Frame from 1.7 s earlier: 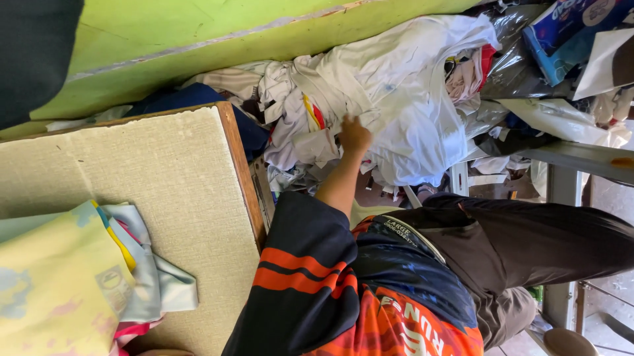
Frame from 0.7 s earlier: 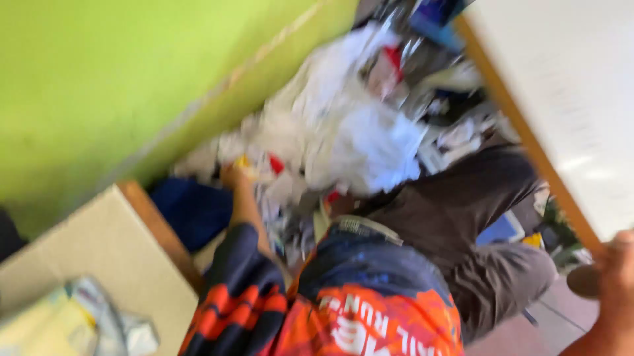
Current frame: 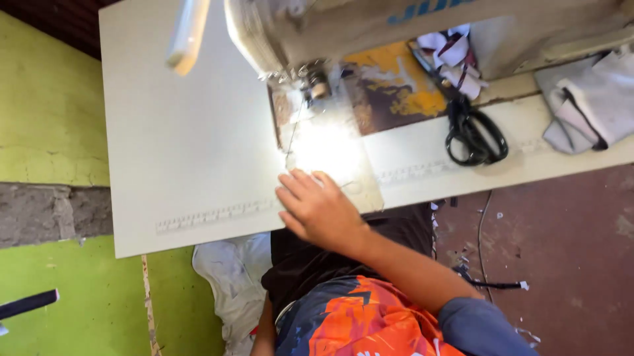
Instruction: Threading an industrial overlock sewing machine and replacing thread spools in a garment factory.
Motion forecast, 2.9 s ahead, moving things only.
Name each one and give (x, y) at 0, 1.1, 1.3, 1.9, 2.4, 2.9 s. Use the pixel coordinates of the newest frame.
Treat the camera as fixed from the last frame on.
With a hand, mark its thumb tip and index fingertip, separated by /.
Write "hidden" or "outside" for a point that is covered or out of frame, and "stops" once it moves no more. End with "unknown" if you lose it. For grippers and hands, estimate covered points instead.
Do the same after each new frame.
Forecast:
black-handled scissors: (464, 119) (464, 119) (464, 119) (464, 119) (447, 74) outside
left hand: (287, 327)/(286, 325) (287, 282)/(295, 276) (313, 260)/(311, 249) (322, 225)/(319, 232) (335, 160)/(335, 161) (519, 173)/(495, 168)
right hand: (282, 213)/(281, 192) (569, 198)/(562, 196) outside (581, 148)/(563, 145) (427, 119)/(468, 88) outside

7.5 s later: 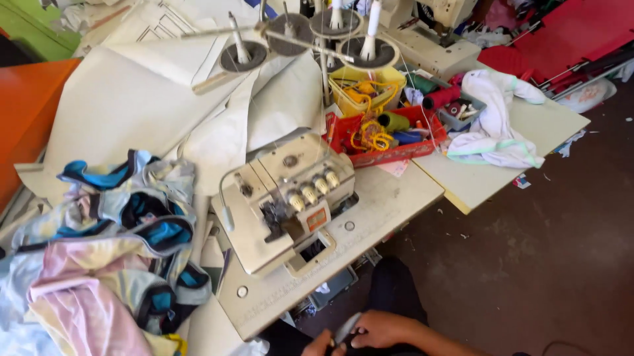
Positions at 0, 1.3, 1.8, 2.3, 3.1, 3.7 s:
black-handled scissors: (347, 331) (410, 240) (397, 210) (385, 184) stops
pink and pale yellow garment: (84, 297) (84, 297) (84, 297) (86, 340) (87, 339) (110, 338)
left hand: (343, 344)/(338, 342) (266, 312)/(250, 295) (272, 307)/(254, 289) (131, 282)/(133, 285) (27, 273)/(28, 271) (69, 293)/(67, 285)
right hand: (354, 344)/(351, 339) (419, 273)/(422, 255) unknown

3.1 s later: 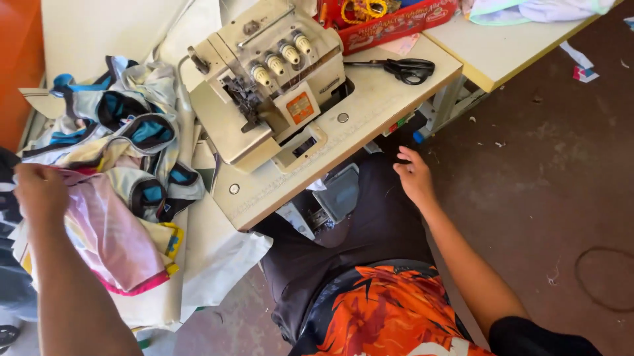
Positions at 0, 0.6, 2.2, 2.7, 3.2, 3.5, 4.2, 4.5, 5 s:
black-handled scissors: (398, 68) (398, 68) (386, 58) (390, 73) (422, 71) (414, 16) outside outside outside
pink and pale yellow garment: (114, 232) (130, 228) (83, 187) (86, 172) (89, 157) stops
left hand: (42, 173)/(45, 173) (83, 191)/(80, 184) (89, 199)/(85, 193) unknown
right hand: (396, 165)/(399, 148) (375, 151)/(395, 128) (400, 68)/(399, 61) (400, 87)/(406, 83) (426, 88)/(446, 97) (427, 34)/(438, 36) outside outside outside

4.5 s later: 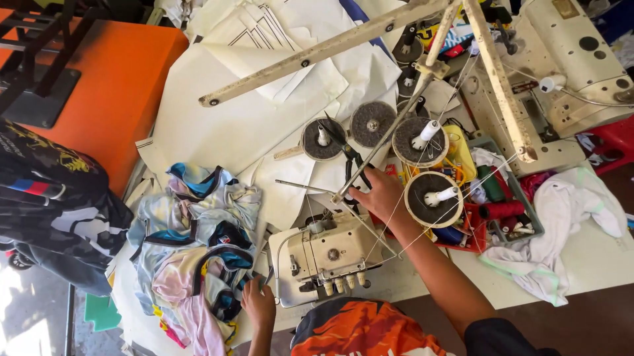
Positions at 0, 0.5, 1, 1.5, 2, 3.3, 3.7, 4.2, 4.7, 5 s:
black-handled scissors: (352, 158) (389, 227) (414, 276) (411, 265) (426, 271) stops
olive green thread spool: (443, 213) (443, 213) (443, 213) (443, 213) (443, 213) (443, 213) (493, 227) (504, 275) outside outside
nearly empty white thread cone: (323, 137) (323, 137) (321, 128) (248, 199) (412, 298) hidden hidden hidden hidden hidden
left hand: (264, 287)/(263, 275) (283, 174)/(280, 157) (323, 124)/(320, 122) (260, 204)/(254, 204) (426, 305)/(420, 276) (378, 314)/(376, 299) (380, 311)/(378, 299) (419, 309)/(417, 295) outside/(485, 355) outside
right hand: (351, 189)/(366, 176) (391, 249)/(390, 230) (426, 294)/(428, 284) (425, 277)/(423, 265) (419, 301)/(411, 294) (447, 227)/(446, 205) (488, 236)/(502, 228) (502, 279)/(530, 265) outside/(501, 353) outside

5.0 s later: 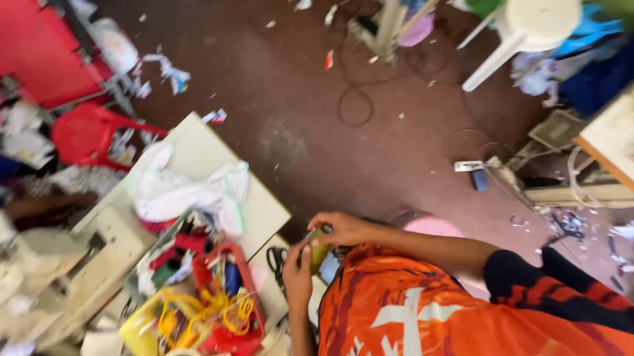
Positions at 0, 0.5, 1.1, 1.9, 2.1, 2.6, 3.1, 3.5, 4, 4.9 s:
olive green thread spool: (317, 249) (325, 244) (346, 226) (271, 224) (257, 247) (278, 300) (251, 281) (252, 273) (284, 290) (211, 308)
left hand: (309, 243)/(312, 236) (305, 234)/(309, 241) (309, 207)/(316, 219) (293, 265)/(300, 268) (274, 291)/(281, 287) (272, 305)/(277, 313) (270, 304)/(271, 290) (266, 291)/(277, 290) (256, 302)/(272, 315) (239, 340)/(215, 344)
right hand: (317, 237)/(311, 225) (319, 235)/(310, 219) (340, 214)/(334, 196) (285, 223)/(278, 210) (265, 234)/(260, 231) (289, 288)/(271, 287) (268, 271)/(253, 262) (257, 252)/(254, 258) (256, 289)/(268, 292) (214, 277)/(221, 295)

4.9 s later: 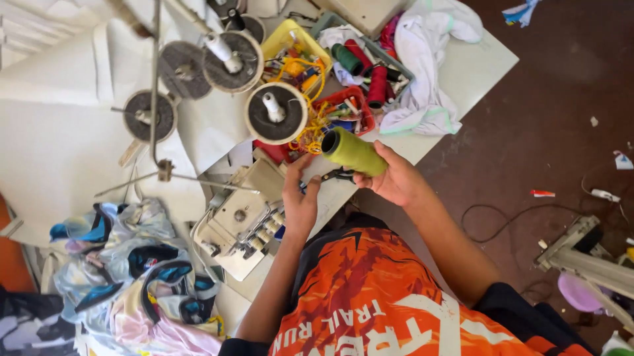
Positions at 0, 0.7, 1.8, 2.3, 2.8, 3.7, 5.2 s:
olive green thread spool: (354, 152) (313, 195) (171, 281) (175, 279) (263, 257) (383, 125) (412, 96)
left hand: (315, 177)/(309, 152) (266, 218)/(255, 171) (153, 295)/(152, 292) (132, 311)/(149, 323) (240, 297)/(244, 298) (376, 155)/(376, 158) (312, 155)/(306, 151)
right hand: (374, 144)/(354, 151) (324, 200)/(316, 168) (178, 287)/(170, 252) (200, 284)/(162, 277) (276, 272)/(268, 248) (390, 127)/(392, 114) (418, 88)/(420, 89)

